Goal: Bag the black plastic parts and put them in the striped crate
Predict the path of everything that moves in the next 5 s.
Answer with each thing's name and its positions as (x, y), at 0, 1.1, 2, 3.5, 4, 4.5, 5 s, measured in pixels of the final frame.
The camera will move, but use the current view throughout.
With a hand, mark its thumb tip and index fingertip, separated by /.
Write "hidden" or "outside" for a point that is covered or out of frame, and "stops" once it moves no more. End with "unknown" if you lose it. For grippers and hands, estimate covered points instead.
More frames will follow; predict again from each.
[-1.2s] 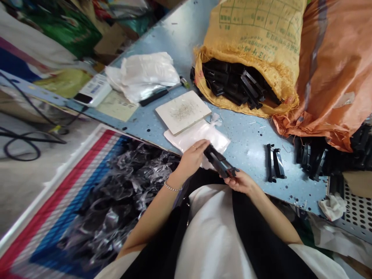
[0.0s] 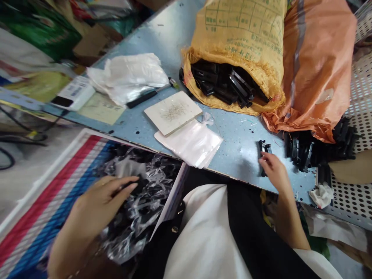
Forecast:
black plastic parts bunch: (264, 156) (213, 159) (210, 148) hidden hidden hidden hidden
clear plastic bag: (195, 144) (194, 152) (210, 143) hidden hidden hidden hidden
left hand: (134, 183)/(139, 180) (194, 143)/(193, 143) (214, 174)/(227, 162) unknown
right hand: (259, 161)/(258, 154) (220, 168)/(217, 170) (218, 163)/(219, 164) (244, 138)/(245, 136) (243, 140)/(246, 142) (241, 137)/(244, 141) (231, 162)/(236, 162)

